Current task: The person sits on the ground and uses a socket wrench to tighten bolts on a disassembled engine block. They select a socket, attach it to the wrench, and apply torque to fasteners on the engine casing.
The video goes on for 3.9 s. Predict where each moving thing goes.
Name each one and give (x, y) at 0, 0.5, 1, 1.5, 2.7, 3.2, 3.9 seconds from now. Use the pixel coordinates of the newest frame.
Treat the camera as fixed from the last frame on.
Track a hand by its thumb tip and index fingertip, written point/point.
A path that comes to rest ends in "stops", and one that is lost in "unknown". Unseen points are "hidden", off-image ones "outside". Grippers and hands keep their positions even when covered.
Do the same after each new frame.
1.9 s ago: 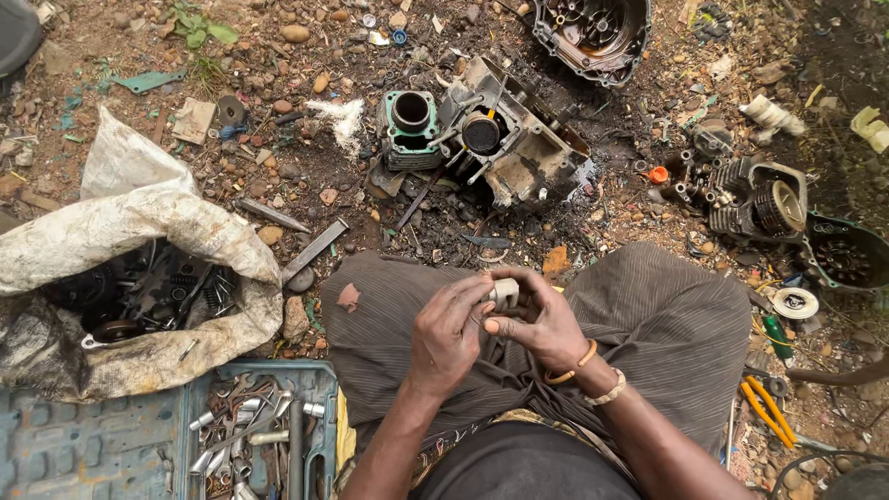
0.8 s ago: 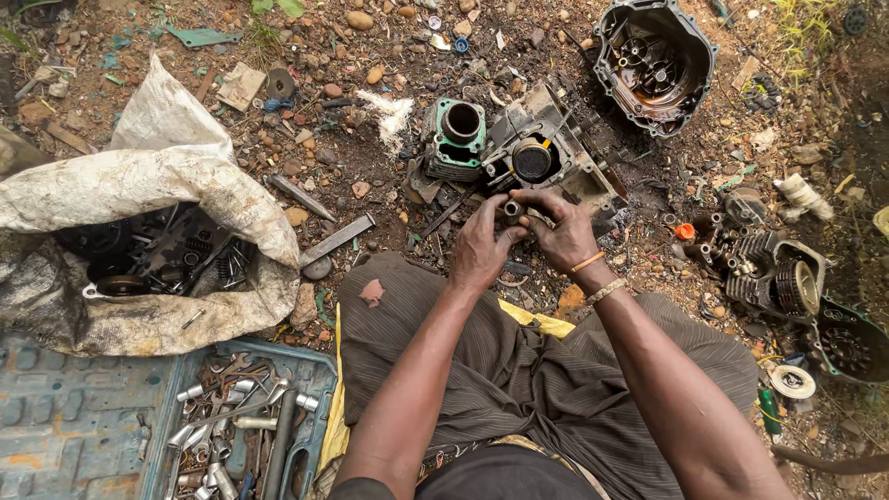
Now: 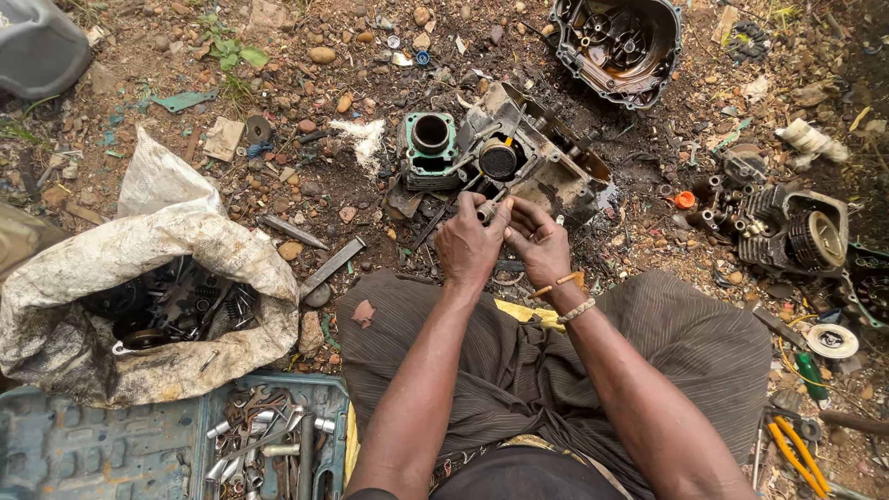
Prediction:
long silver combination spanner: (258, 442) (258, 442) (258, 442) (258, 442) (258, 442) (258, 442) (270, 428)
left hand: (507, 202)/(482, 203) (475, 206)/(484, 190) (497, 211)/(473, 200) (499, 204)/(473, 206) (265, 386)/(245, 387) outside (274, 437)/(266, 434)
right hand: (504, 227)/(510, 194) (493, 216)/(494, 198) (503, 208)/(498, 197) (500, 203)/(490, 193) (581, 362)/(574, 323) (518, 296)/(514, 285) (537, 321)/(535, 320)

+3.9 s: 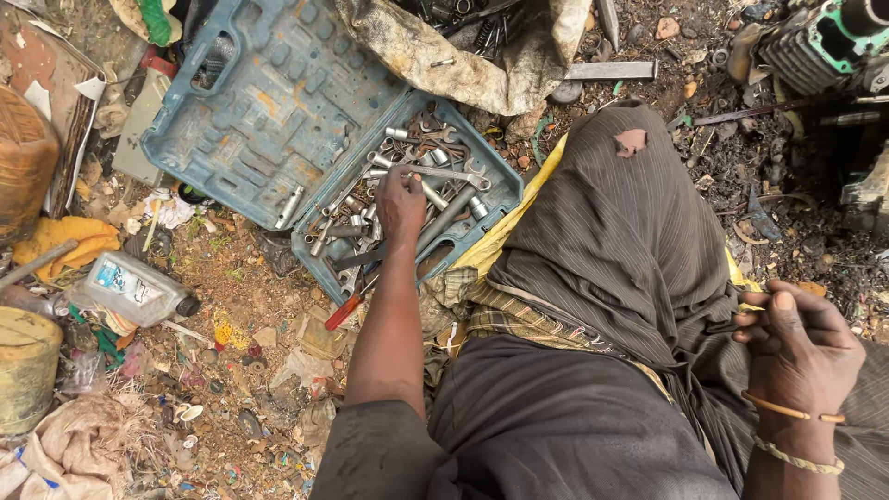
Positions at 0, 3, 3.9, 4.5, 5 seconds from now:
L-shaped chrome socket wrench: hidden outside (751, 246) (750, 248) (741, 232)
left hand: (417, 183)/(411, 175) outside (837, 142)/(820, 137) (841, 142)/(825, 132) (820, 145)/(812, 132)
right hand: (783, 301)/(776, 298) outside (741, 264)/(692, 262) (715, 274)/(712, 253) (722, 255)/(705, 250)

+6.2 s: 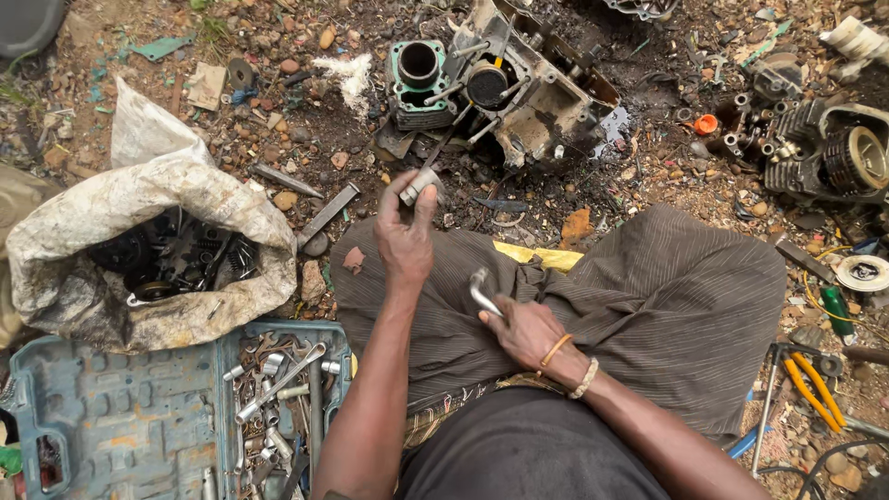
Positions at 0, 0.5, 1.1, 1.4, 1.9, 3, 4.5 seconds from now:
short steel stud socket: (421, 187) (485, 259) (461, 174) (457, 143) (463, 179) (452, 148) (475, 142)
L-shaped chrome socket wrench: (497, 311) (525, 350) stops
left hand: (433, 192)/(420, 175) (504, 262)/(485, 228) (473, 184)/(465, 154) (469, 163)/(457, 136) (487, 203)/(478, 181) (456, 168)/(447, 142) (497, 146)/(470, 144)
right hand: (485, 317)/(495, 312) (492, 288)/(498, 226) (492, 176)/(493, 160) (485, 145)/(485, 135) (495, 178)/(493, 163) (454, 177)/(467, 134) (513, 152)/(490, 148)

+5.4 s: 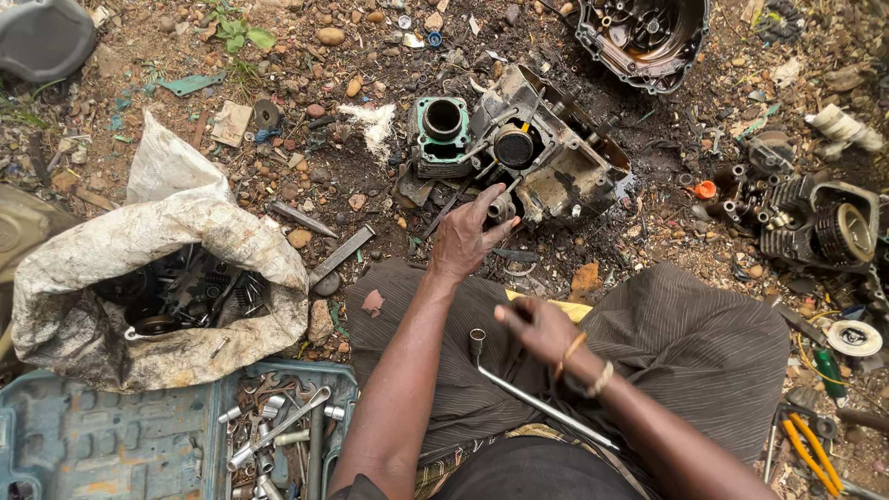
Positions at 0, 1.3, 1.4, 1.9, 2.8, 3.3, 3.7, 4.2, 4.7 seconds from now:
short steel stud socket: (500, 208) (505, 203) (505, 203) (506, 212) (515, 205) (518, 203) (511, 197) (527, 216) (528, 222)
L-shaped chrome socket wrench: (536, 403) (487, 280) (487, 282) (511, 281) (560, 274) (583, 270) (606, 270) (637, 252) (666, 272)
left hand: (515, 224)/(502, 184) (521, 224)/(506, 183) (522, 224)/(506, 183) (528, 242)/(509, 202) (529, 214)/(517, 228) (551, 283)/(510, 245) (560, 279)/(505, 255) (584, 287)/(530, 279) (591, 300)/(536, 289)
right hand: (499, 312)/(513, 305) (484, 285)/(484, 282) (485, 284)/(484, 282) (503, 279)/(507, 259) (596, 319)/(585, 271) (633, 291)/(645, 269) (707, 242)/(719, 282) (779, 167)/(754, 207) (827, 213)/(810, 232)

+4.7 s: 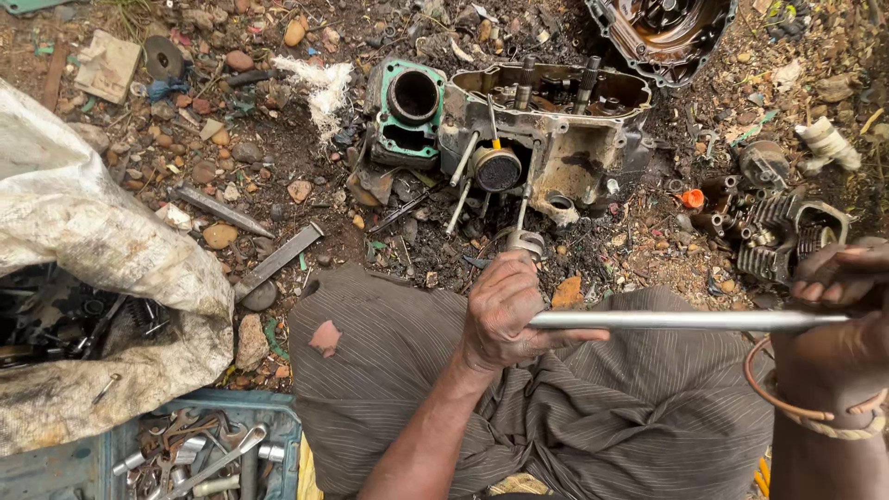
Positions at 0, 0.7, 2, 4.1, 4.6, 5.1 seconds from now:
short steel stud socket: (522, 246) (514, 274) (492, 256) hidden hidden hidden
L-shaped chrome socket wrench: (681, 321) (624, 273) (381, 186) hidden (421, 16) (396, 180)
engine crankcase with piston and studs: (545, 136) (548, 155) (581, 176) (589, 88) (573, 87) (573, 87)
left hand: (595, 351)/(529, 330) (529, 309)/(517, 320) (435, 293)/(448, 273) (607, 81)/(615, 4) (603, 77)/(548, 55) (589, 63)/(558, 32)
right hand: (863, 269)/(833, 282) outside/(875, 89) (487, 271)/(470, 261) (540, 253)/(538, 225) (521, 313)/(517, 295) (426, 325)/(390, 248)

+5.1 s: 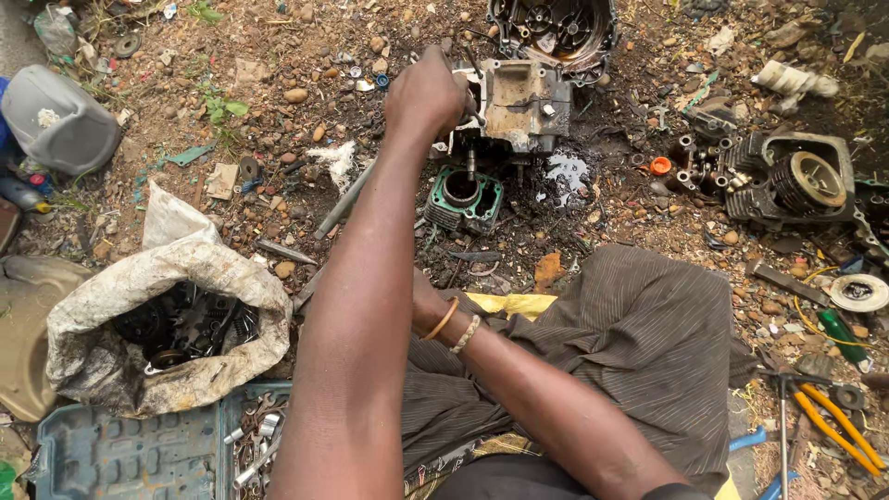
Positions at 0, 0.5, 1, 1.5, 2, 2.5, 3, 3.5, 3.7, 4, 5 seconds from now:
short steel stud socket: hidden hidden hidden hidden hidden (485, 107) (500, 94) (471, 102) (492, 101) (501, 92) hidden
L-shaped chrome socket wrench: (358, 187) (362, 187) (472, 221) (610, 28) (426, 118) (562, 153) (485, 35) (536, 171) (596, 130) (496, 50) (420, 20)
left hand: (459, 81)/(438, 70) (457, 90)/(452, 62) (475, 73)/(478, 75) (499, 74)/(512, 74) (468, 238)/(470, 244) (434, 229)/(441, 216) (359, 363)/(366, 355) (402, 327)/(410, 314) (421, 317)/(428, 305) (394, 355)/(400, 346) (395, 361)/(401, 352)
right hand: (370, 264)/(358, 230) (299, 294)/(317, 219) (464, 289)/(457, 305) outside (324, 177)/(354, 169) (604, 256)/(605, 236) outside (544, 254)/(574, 216) (664, 166)/(653, 149) outside/(461, 16) (433, 46)/(440, 46)

